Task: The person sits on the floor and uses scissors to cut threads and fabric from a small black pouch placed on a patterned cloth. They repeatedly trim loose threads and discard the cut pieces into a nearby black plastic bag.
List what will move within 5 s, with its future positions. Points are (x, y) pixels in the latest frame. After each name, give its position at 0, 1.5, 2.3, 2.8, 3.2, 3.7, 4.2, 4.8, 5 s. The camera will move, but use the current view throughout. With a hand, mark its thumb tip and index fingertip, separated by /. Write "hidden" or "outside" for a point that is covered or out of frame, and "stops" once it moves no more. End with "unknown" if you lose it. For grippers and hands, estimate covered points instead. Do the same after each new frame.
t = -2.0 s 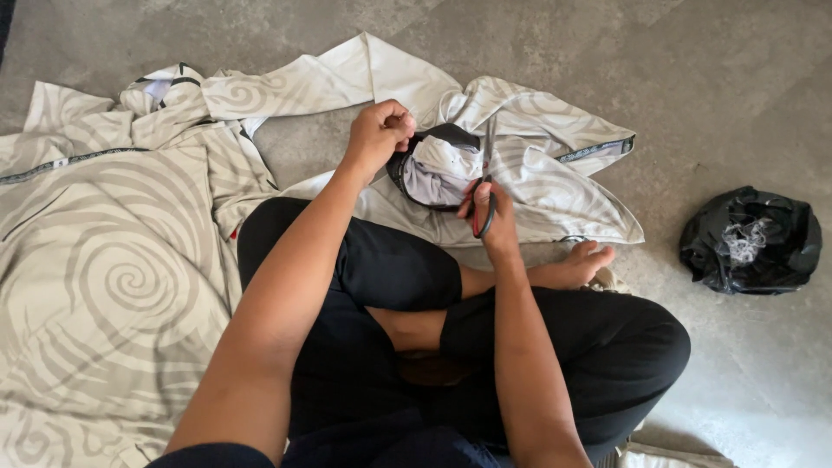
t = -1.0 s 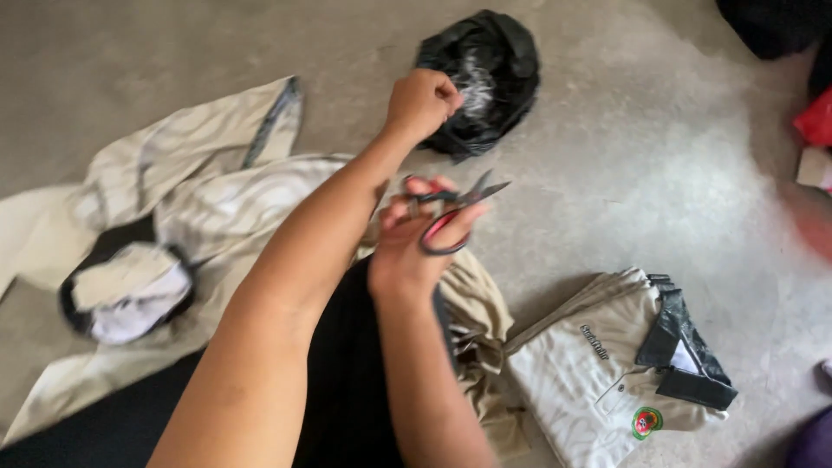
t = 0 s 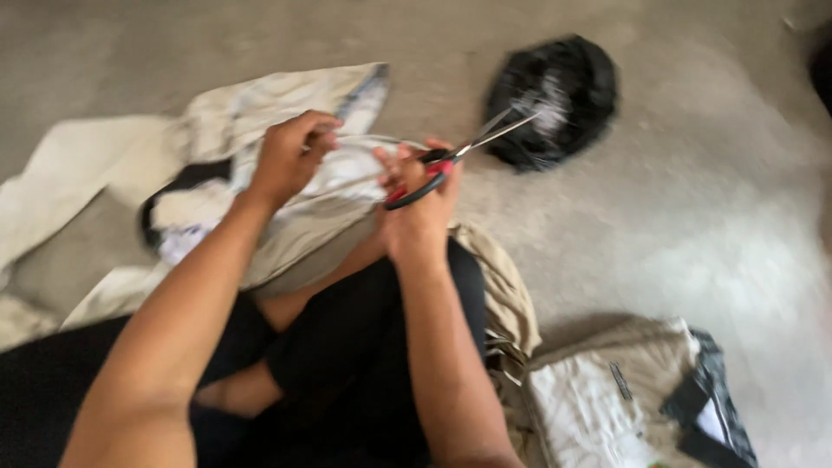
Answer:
red and black scissors: (449, 159) (208, 190) (141, 222) (149, 233) (184, 222) (343, 127) (396, 136) (381, 149) (372, 154)
swirl-patterned polo shirt with black collar: (273, 182) (270, 179) (261, 181) (263, 175) (251, 178) (230, 189) (233, 192) (240, 191) (241, 186)
left hand: (335, 135)/(337, 123) (186, 231)/(175, 214) (167, 219)/(183, 208) (135, 205)/(133, 203) (94, 200)/(78, 197) (162, 241)/(77, 214) (124, 240)/(82, 204) (48, 222)/(59, 233) (80, 244)/(88, 225)
right hand: (400, 155)/(427, 143) (217, 205)/(232, 177) (166, 241)/(163, 184) (161, 264)/(182, 185) (214, 233)/(216, 173) (356, 133)/(375, 113) (402, 147)/(428, 132) (406, 159)/(415, 141) (377, 149)/(403, 121)

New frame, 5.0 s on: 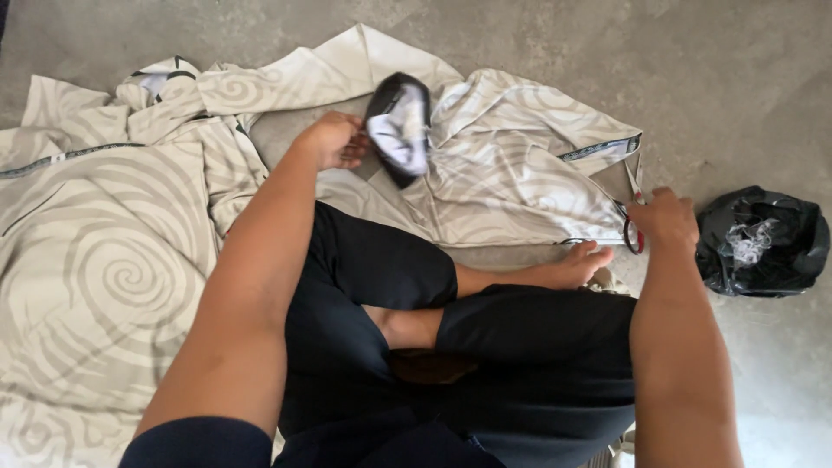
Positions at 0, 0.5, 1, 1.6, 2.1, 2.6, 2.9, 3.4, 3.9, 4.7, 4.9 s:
left hand: (351, 136)/(365, 126) (406, 113)/(403, 123) (380, 109)/(368, 100) (339, 140)/(294, 104) (373, 153)/(362, 133) (371, 138)/(361, 138) (380, 151)/(376, 144) (349, 118)/(319, 94) (329, 125)/(321, 123) (391, 94)/(388, 88) (378, 100)/(377, 90)
right hand: (629, 204)/(656, 192) (472, 181)/(479, 150) (446, 158)/(464, 139) (401, 205)/(409, 164) (413, 198)/(437, 155) (427, 195)/(453, 153) (424, 198)/(450, 152) (404, 209)/(422, 163) (413, 206)/(435, 161) (395, 202)/(403, 161) (393, 200)/(404, 157)

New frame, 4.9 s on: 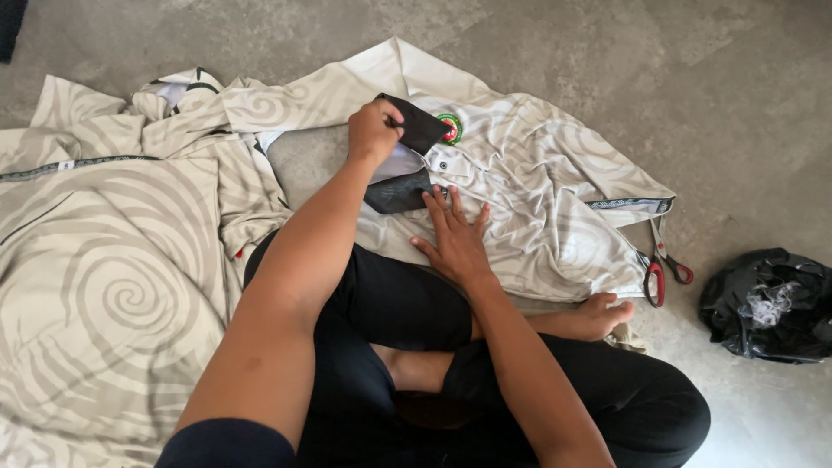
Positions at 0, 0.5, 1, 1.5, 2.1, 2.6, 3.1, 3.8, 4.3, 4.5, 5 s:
left hand: (401, 130)/(401, 120) (414, 133)/(380, 113) (421, 140)/(376, 111) (399, 155)/(376, 109) (403, 134)/(383, 124) (408, 130)/(391, 130) (378, 107)/(368, 108) (406, 124)/(379, 98) (401, 122)/(382, 88) (401, 125)/(385, 91) (388, 118)/(375, 86)
right hand: (410, 238)/(425, 194) (408, 236)/(427, 192) (407, 238)/(424, 191) (420, 226)/(439, 182) (428, 226)/(447, 188) (384, 186)/(405, 143) (377, 183)/(395, 144) (377, 188)/(392, 152) (378, 189)/(393, 156) (379, 193)/(393, 157) (404, 187)/(406, 156)

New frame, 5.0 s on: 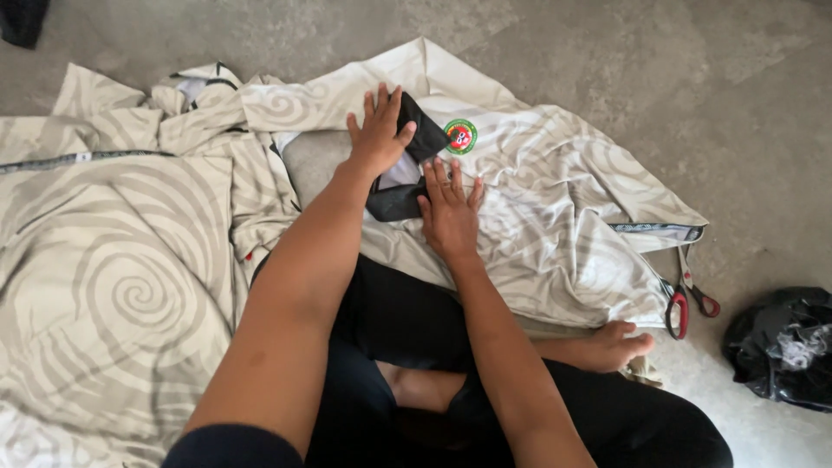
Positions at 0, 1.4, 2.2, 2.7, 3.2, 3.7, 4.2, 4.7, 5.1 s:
left hand: (411, 124)/(399, 89) (418, 172)/(411, 173) (415, 188)/(404, 177) (399, 181)/(389, 169) (395, 170)/(375, 143) (396, 173)/(382, 133) (419, 162)/(417, 157) (420, 144)/(442, 123) (428, 130)/(434, 118)
right hand: (422, 197)/(426, 165) (421, 196)/(419, 173) (439, 192)/(443, 156) (432, 190)/(441, 158) (430, 194)/(445, 157) (406, 192)/(425, 156) (403, 199)/(428, 171) (461, 186)/(465, 181) (456, 198)/(458, 190)

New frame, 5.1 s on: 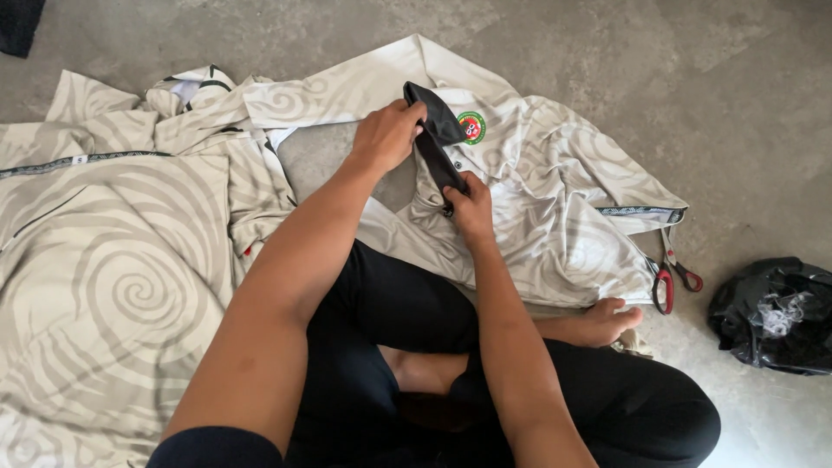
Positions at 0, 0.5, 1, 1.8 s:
left hand: (418, 123)/(423, 112) (413, 120)/(412, 115) (437, 148)/(440, 128) (391, 165)/(392, 160)
right hand: (448, 190)/(449, 183) (442, 190)/(447, 175) (450, 180)/(446, 177) (430, 217)/(432, 193)

